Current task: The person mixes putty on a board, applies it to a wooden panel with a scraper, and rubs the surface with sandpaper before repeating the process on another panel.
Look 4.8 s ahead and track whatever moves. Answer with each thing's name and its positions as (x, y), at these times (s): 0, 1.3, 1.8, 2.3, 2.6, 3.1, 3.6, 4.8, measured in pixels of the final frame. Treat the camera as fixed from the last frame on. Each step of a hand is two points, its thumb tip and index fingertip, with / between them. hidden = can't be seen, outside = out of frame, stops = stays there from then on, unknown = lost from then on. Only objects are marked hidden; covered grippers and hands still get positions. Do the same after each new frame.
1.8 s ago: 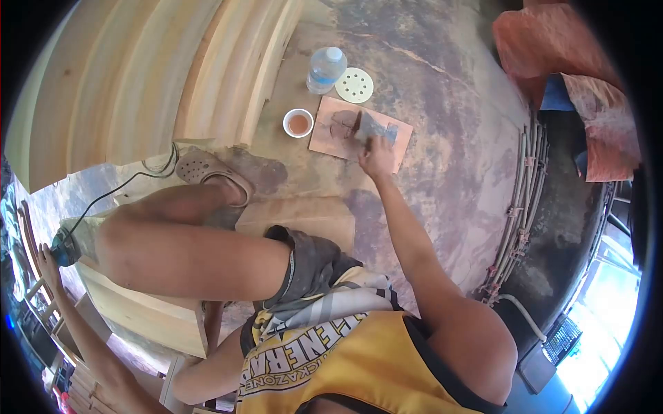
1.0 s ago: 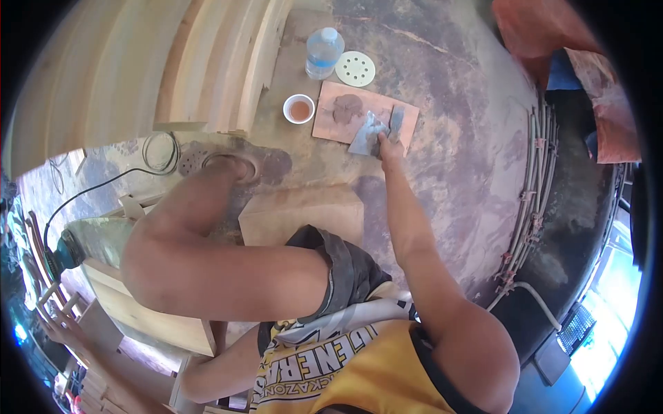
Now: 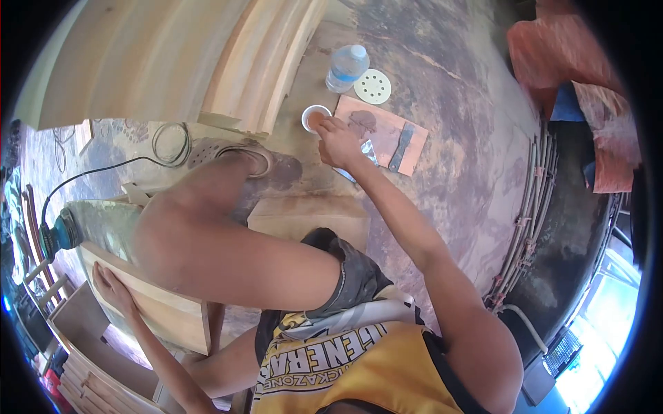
wide metal putty scraper: (363, 158) (363, 158) (363, 158) (363, 158) (363, 158) (363, 158) (363, 158) (347, 147)
left hand: (104, 267)/(95, 260) (102, 267)/(95, 260) (102, 266)/(96, 260) (102, 267)/(96, 261) (103, 267)/(96, 260) (102, 267)/(96, 260) (103, 282)/(93, 271) (109, 302)/(91, 287)
right hand: (323, 141)/(317, 126) (374, 110)/(366, 110) (316, 125)/(316, 120) (311, 117)/(316, 116) (335, 114)/(332, 116) (367, 121)/(359, 118) (373, 121)/(368, 118) (358, 153)/(359, 158)

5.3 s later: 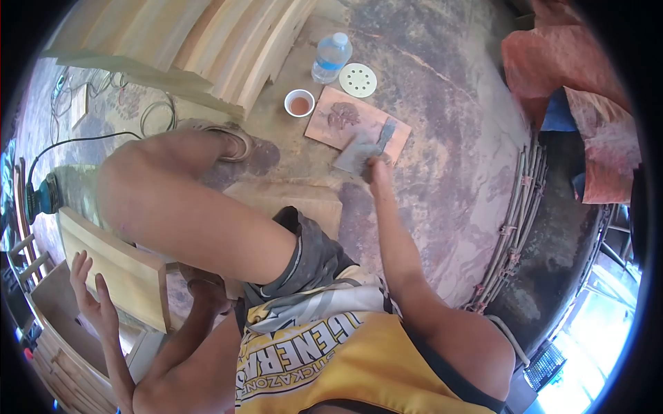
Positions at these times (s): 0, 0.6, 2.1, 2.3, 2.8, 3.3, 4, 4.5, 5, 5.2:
wide metal putty scraper: (357, 156) (347, 122) (371, 109) (371, 116) (354, 118) (352, 143) (348, 172) (353, 135) stops
left hand: (94, 273)/(86, 255) (93, 273)/(90, 257) (90, 277)/(95, 270) (94, 288)/(99, 280) (89, 281)/(94, 275) (82, 284)/(87, 277) (83, 277)/(88, 270) (234, 255)/(223, 228) (97, 282)/(88, 262) (89, 282)/(85, 265)
right hand: (371, 152)/(371, 149) (355, 128)/(355, 120) (373, 102)/(371, 99) (366, 101)/(372, 94) (341, 109)/(340, 99) (344, 162)/(339, 147) (358, 161)/(354, 158) (340, 153)/(338, 136) (346, 152)/(335, 137) (340, 148)/(333, 133)

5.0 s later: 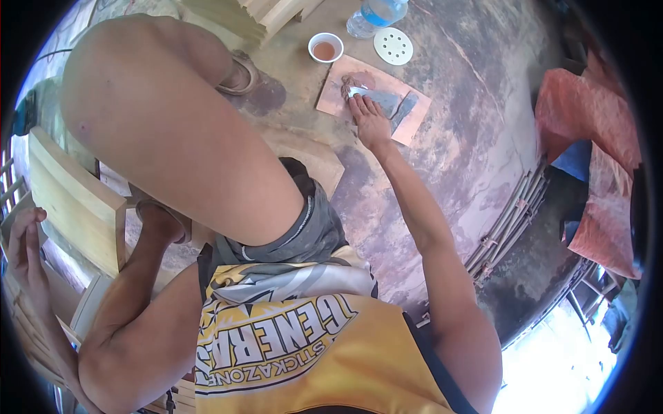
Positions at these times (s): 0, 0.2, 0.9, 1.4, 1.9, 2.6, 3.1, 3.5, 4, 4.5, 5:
wide metal putty scraper: (377, 102) (376, 100) (373, 94) (366, 107) (353, 129) (374, 86) (383, 97) (362, 57) (378, 75) (364, 85) (378, 85)
left hand: (46, 226)/(39, 200) (37, 228)/(35, 205) (30, 227)/(35, 214) (28, 243)/(32, 226) (26, 222)/(31, 201) (18, 233)/(21, 207) (29, 242)/(32, 216) (177, 167)/(168, 142) (170, 215)/(157, 189) (179, 215)/(166, 187) (195, 219)/(193, 189)
right hand: (361, 115)/(354, 95) (357, 109)/(354, 91) (363, 107)/(355, 86) (372, 115)/(358, 95) (365, 127)/(366, 121) (357, 93)/(354, 80) (374, 110)/(362, 92) (378, 54)/(362, 48) (383, 91)/(364, 80) (359, 104)/(348, 86) (369, 98)/(361, 84)

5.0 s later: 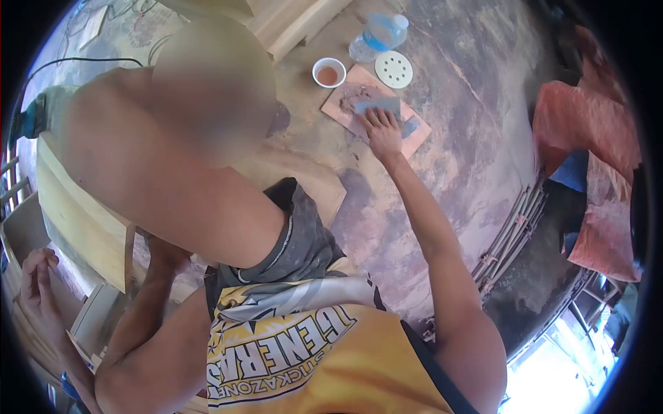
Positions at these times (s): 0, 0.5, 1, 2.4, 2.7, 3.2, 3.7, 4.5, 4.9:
wide metal putty scraper: (378, 109) (358, 142) (375, 102) (364, 128) (377, 111) (367, 102) (387, 113) (356, 145) (373, 119)
left hand: (201, 238)/(200, 209) (43, 259)/(46, 249) (54, 257)/(52, 239) unknown
right hand: (370, 122)/(362, 108) (374, 137)/(372, 133) (379, 104)/(378, 100) (376, 113)/(373, 112) (362, 117)/(357, 105) (365, 123)/(354, 111) (384, 128)/(373, 114) (368, 139)/(363, 135) (378, 98)/(376, 98)

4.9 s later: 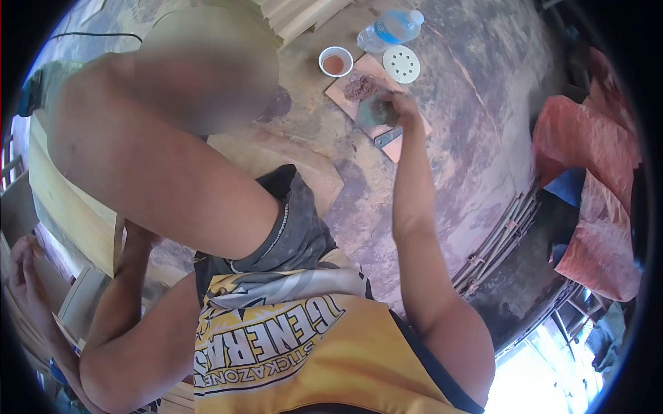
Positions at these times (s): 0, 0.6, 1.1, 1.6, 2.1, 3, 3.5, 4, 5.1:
wide metal putty scraper: (375, 112) (377, 95) (362, 132) (370, 90) (384, 100) (378, 111) (383, 110) (379, 115) (378, 117)
right hand: (382, 92)/(380, 92) (365, 108)/(356, 89) (374, 123)/(371, 117) (376, 90)/(377, 88) (369, 108)/(367, 89) (387, 92)/(384, 91) (373, 119)/(373, 103) (362, 131)/(367, 106) (433, 111)/(436, 98)

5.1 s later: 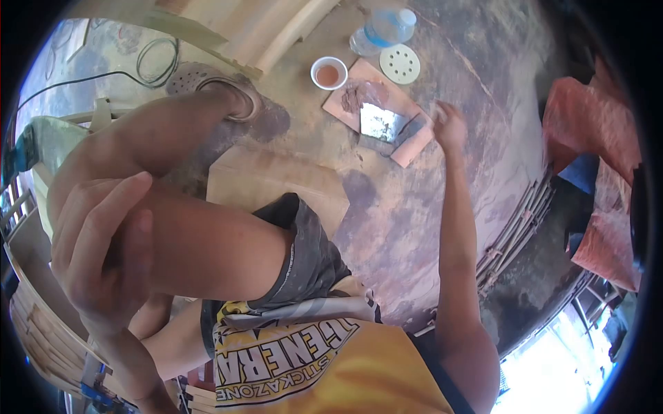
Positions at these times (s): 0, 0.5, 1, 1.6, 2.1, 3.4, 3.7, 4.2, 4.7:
wide metal putty scraper: (381, 126) (381, 126) (381, 126) (381, 126) (381, 126) (368, 136) (381, 117) (390, 116) (360, 136)
left hand: (131, 208)/(139, 176) (150, 192)/(151, 161) (142, 192)/(141, 165) (137, 196)/(137, 170) (135, 202)/(135, 173) (152, 201)/(155, 179) (157, 197)/(161, 174) (162, 194)/(163, 172) (142, 203)/(144, 179)
right hand: (437, 112)/(439, 98) (369, 85)/(363, 80) (374, 83)/(367, 79) (372, 83)/(365, 81) (464, 173)/(478, 161) (381, 127)/(384, 126) (381, 103)/(386, 94) (380, 130)/(376, 111) (374, 134)/(372, 127)

